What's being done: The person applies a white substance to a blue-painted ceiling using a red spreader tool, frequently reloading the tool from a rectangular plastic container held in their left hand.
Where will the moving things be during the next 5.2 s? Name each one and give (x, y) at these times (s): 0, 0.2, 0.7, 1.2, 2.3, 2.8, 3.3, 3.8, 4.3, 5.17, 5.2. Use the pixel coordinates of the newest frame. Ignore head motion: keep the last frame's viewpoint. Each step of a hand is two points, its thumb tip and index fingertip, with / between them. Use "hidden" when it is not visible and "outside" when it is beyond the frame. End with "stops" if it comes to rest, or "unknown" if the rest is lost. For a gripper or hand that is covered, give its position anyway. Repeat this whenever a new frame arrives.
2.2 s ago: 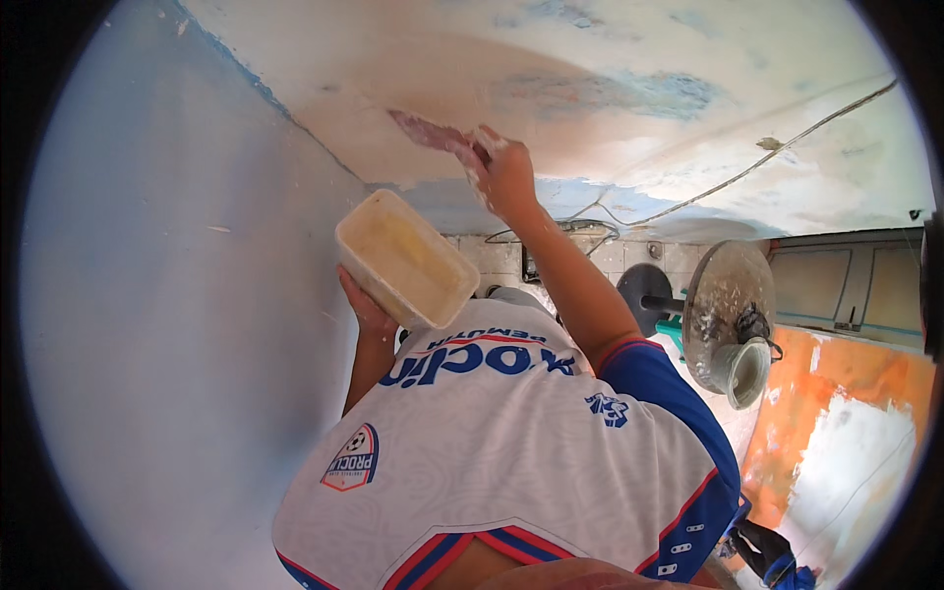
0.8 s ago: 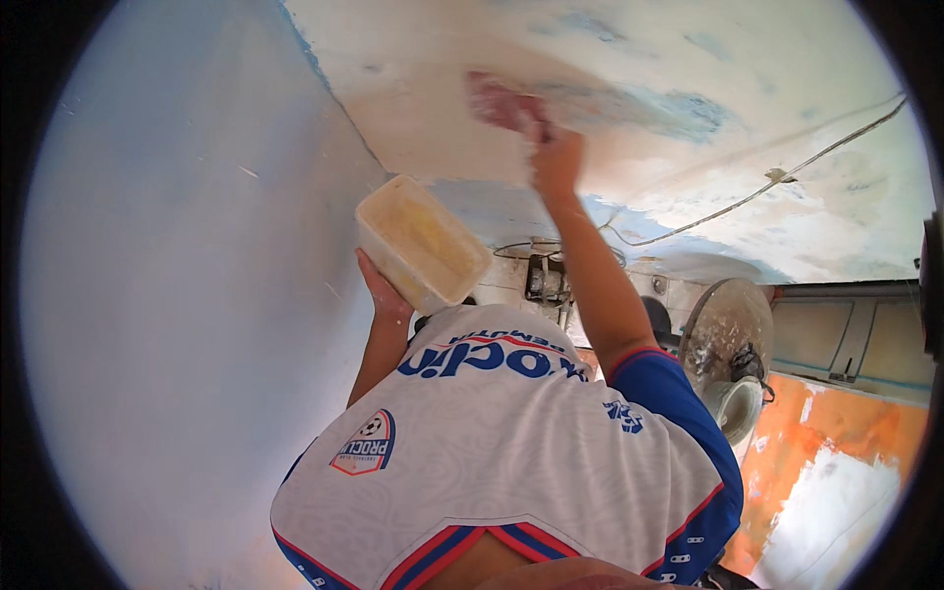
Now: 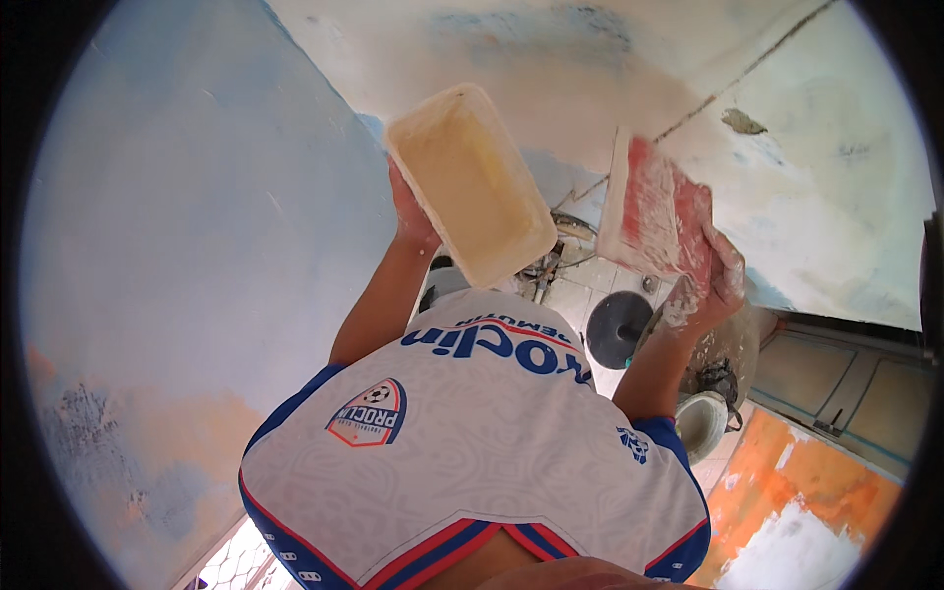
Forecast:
rectangular white plastic container: (470, 184) (493, 198) (515, 213) (509, 221) (447, 152) (428, 130) (380, 68) (382, 86) (465, 126) (589, 204) (590, 205)
red putty spreader: (653, 209) (649, 215) (579, 229) (555, 257) (469, 161) (397, 113) (326, 74) (315, 44) (391, 94) (624, 223) (627, 222)
left hand: (387, 157)/(438, 128) (412, 166)/(467, 140) (417, 180)/(477, 149) (403, 208)/(461, 164) (307, 155)/(372, 96) (337, 121)/(379, 90) (320, 78)/(365, 44) (359, 76)/(402, 52) unknown
right hand: (690, 249)/(708, 232) (681, 263)/(697, 237) (640, 277)/(615, 213) (579, 300)/(585, 260) (498, 189)/(486, 149) (439, 141)/(424, 103) (367, 100)/(354, 63) (342, 53)/(339, 32) (408, 108)/(421, 85) (646, 250)/(647, 218) (652, 251)/(653, 219)

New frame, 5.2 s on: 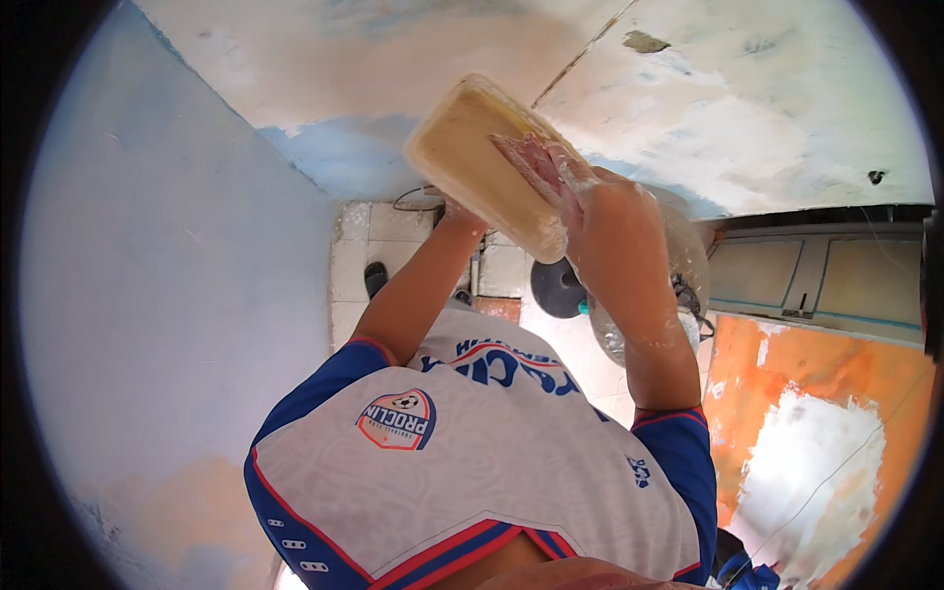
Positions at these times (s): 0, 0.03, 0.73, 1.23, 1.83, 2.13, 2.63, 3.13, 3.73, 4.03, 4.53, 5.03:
rectangular white plastic container: (496, 165) (497, 165) hidden hidden hidden hidden hidden hidden outside outside (494, 7) (489, 52)
red putty spreader: (537, 167) (541, 165) (539, 31) outside outside outside outside outside outside outside (610, 9) (603, 40)
right hand: (570, 188)/(562, 155) (577, 188)/(568, 153) (622, 80)/(593, 25) outside outside outside outside outside outside outside (645, 43)/(637, 23) (630, 70)/(634, 40)

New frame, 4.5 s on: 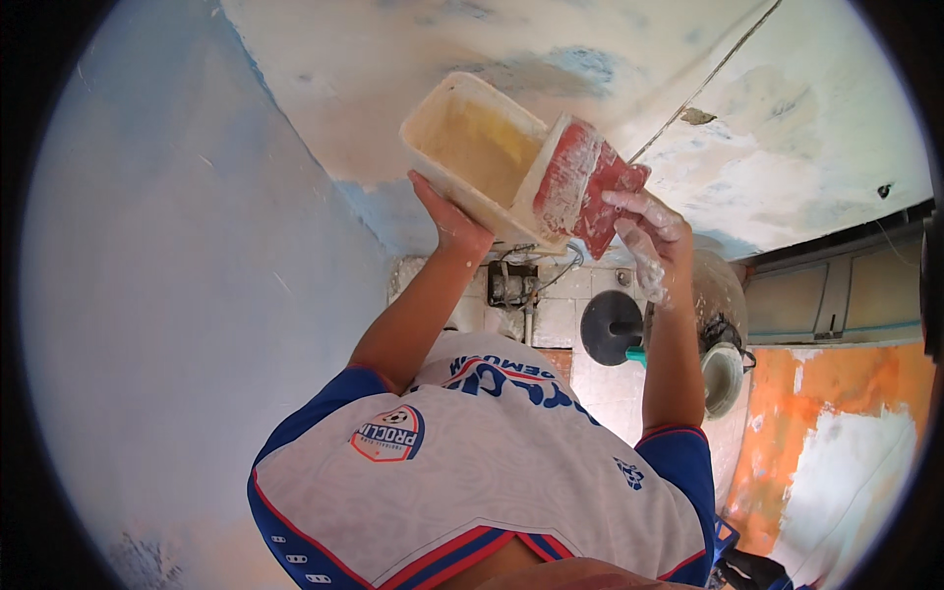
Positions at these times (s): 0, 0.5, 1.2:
rectangular white plastic container: (477, 160) (484, 200) (406, 202)
red putty spreader: (580, 184) (583, 200) (485, 126)
right hand: (615, 226)/(608, 200) (614, 221)/(613, 201) (506, 135)/(508, 132)

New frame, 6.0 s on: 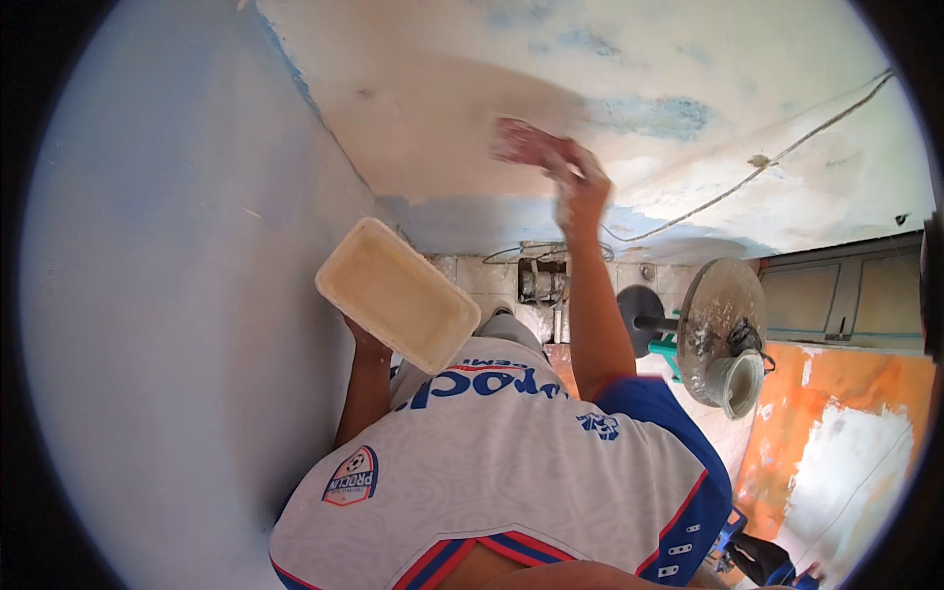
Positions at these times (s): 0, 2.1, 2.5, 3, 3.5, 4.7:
rectangular white plastic container: hidden hidden (402, 278) (410, 264) (432, 253) hidden
red putty spreader: (531, 145) (537, 135) (596, 150) (555, 154) (579, 151) (696, 157)
right hand: (552, 154)/(565, 138) (588, 147)/(599, 132) (645, 168)/(651, 157) (602, 168)/(610, 152) (615, 168)/(621, 158) (701, 180)/(705, 176)

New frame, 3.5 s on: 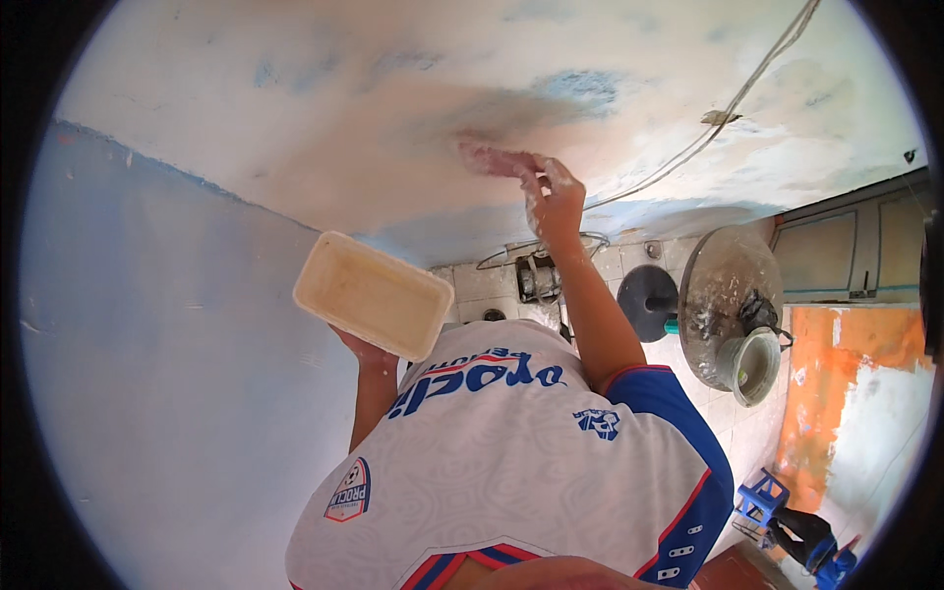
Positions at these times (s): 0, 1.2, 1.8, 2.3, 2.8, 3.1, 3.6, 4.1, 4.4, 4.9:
rectangular white plastic container: (373, 295) hidden (377, 296) (375, 291) (375, 288) (364, 298) (365, 294) (376, 264) (369, 275) (368, 274)
red putty spreader: (497, 159) (629, 134) (478, 166) (472, 148) (448, 161) (674, 140) (679, 135) (358, 282) stops
right hand: (541, 168)/(548, 155) (639, 160)/(647, 154) (528, 164)/(539, 141) (520, 155)/(530, 136) (497, 163)/(509, 143) (674, 159)/(677, 153) (688, 159)/(689, 157) (392, 298)/(391, 279) (369, 293)/(364, 280) (362, 292)/(364, 281)

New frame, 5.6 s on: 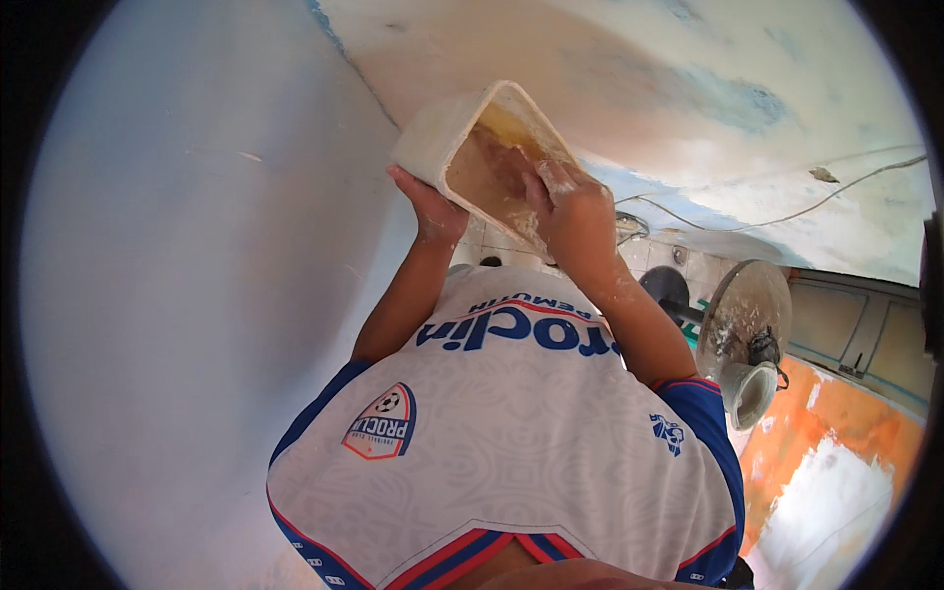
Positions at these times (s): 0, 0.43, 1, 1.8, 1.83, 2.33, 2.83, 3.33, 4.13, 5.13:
rectangular white plastic container: (487, 162) (545, 177) (581, 208) (551, 187) (547, 184) (507, 169) (461, 175) (453, 188) (450, 186) (464, 187)
red putty spreader: (516, 170) (611, 191) (686, 282) (654, 192) (643, 192) (617, 148) (740, 137) (717, 131) (766, 154) (663, 140)
left hand: (380, 170)/(441, 126) (440, 177)/(484, 139) (513, 231)/(549, 189) (470, 200)/(509, 162) (465, 197)/(505, 159) (417, 177)/(462, 144) (377, 184)/(422, 151) (376, 192)/(419, 156) (373, 191)/(417, 155) (384, 187)/(432, 160)
right hand: (529, 178)/(537, 178) (631, 228)/(638, 223) (709, 312)/(722, 306) (679, 218)/(680, 201) (674, 217)/(675, 200) (646, 172)/(651, 161) (735, 165)/(742, 155) (728, 155)/(727, 148) (769, 181)/(770, 177) (690, 163)/(693, 154)

